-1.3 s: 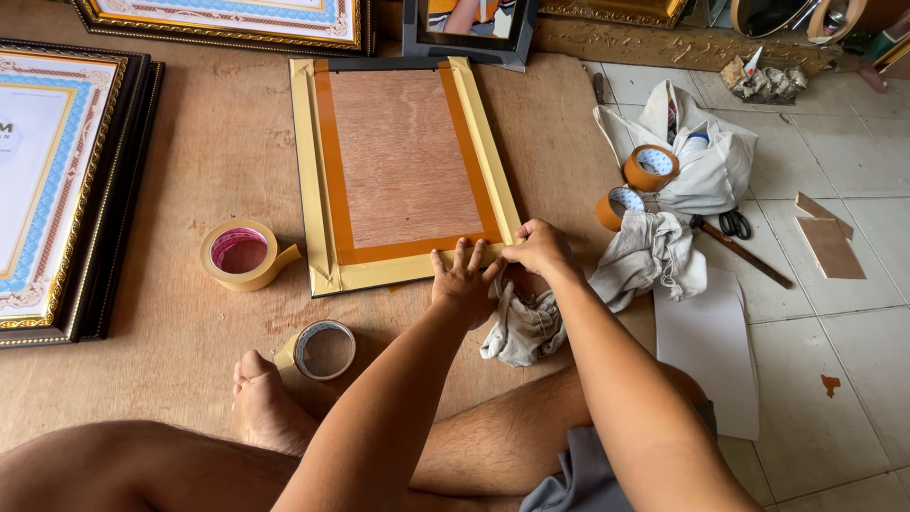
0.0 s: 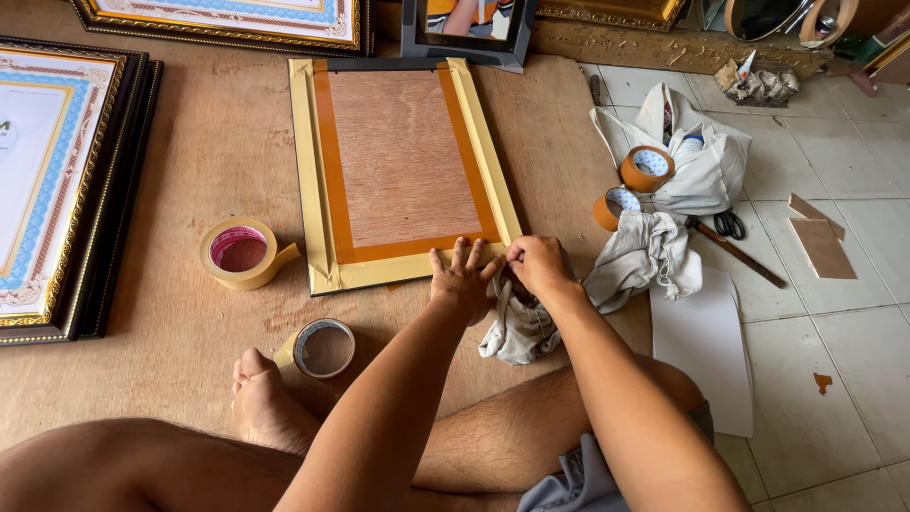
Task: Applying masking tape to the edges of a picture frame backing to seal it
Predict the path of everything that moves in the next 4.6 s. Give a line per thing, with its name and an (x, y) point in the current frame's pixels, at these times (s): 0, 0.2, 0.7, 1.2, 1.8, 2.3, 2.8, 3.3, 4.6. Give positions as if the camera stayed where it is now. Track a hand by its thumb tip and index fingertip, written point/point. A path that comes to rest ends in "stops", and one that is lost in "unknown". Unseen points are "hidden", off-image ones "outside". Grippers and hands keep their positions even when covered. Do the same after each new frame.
small crumpled off-white rag: (518, 327) (518, 327) (518, 327) (518, 327) (518, 327) (518, 327) (522, 318) (501, 353) (430, 307)
left hand: (497, 304)/(500, 259) (496, 304)/(500, 260) (496, 304)/(500, 260) (493, 299)/(502, 260) (491, 303)/(502, 263) (494, 305)/(502, 263) (493, 258)/(486, 243) (402, 286)/(412, 280) (299, 296)/(298, 298)
right hand: (512, 264)/(506, 260) (516, 262)/(511, 250) (511, 255)/(509, 254) (549, 256)/(552, 258) (565, 247)/(560, 258) (553, 251)/(560, 248) (502, 242)/(504, 251) (435, 280)/(433, 285) (341, 285)/(328, 269)

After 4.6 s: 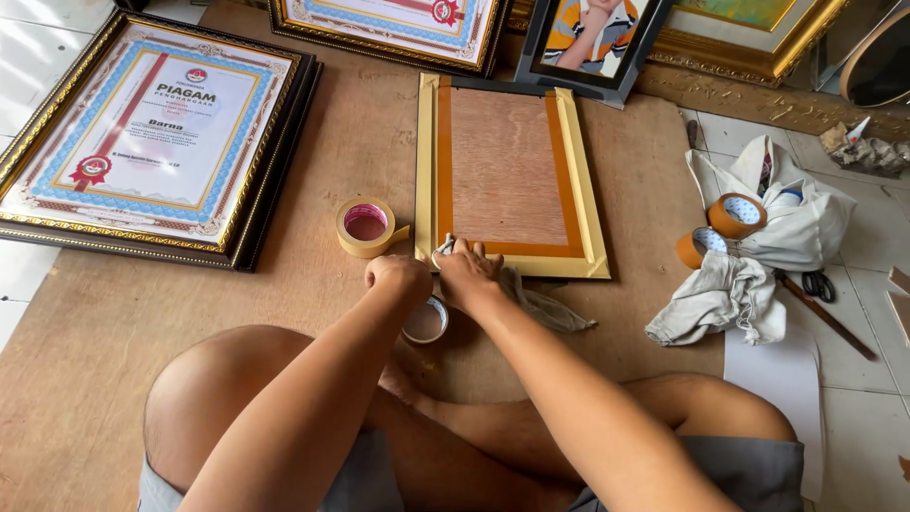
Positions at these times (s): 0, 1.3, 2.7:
small crumpled off-white rag: (523, 299) (535, 320) (563, 345)
left hand: (421, 266)/(414, 269) (421, 271)/(417, 266) (427, 234)/(411, 228)
right hand: (448, 266)/(438, 252) (447, 296)/(431, 286) (586, 256)/(610, 245)

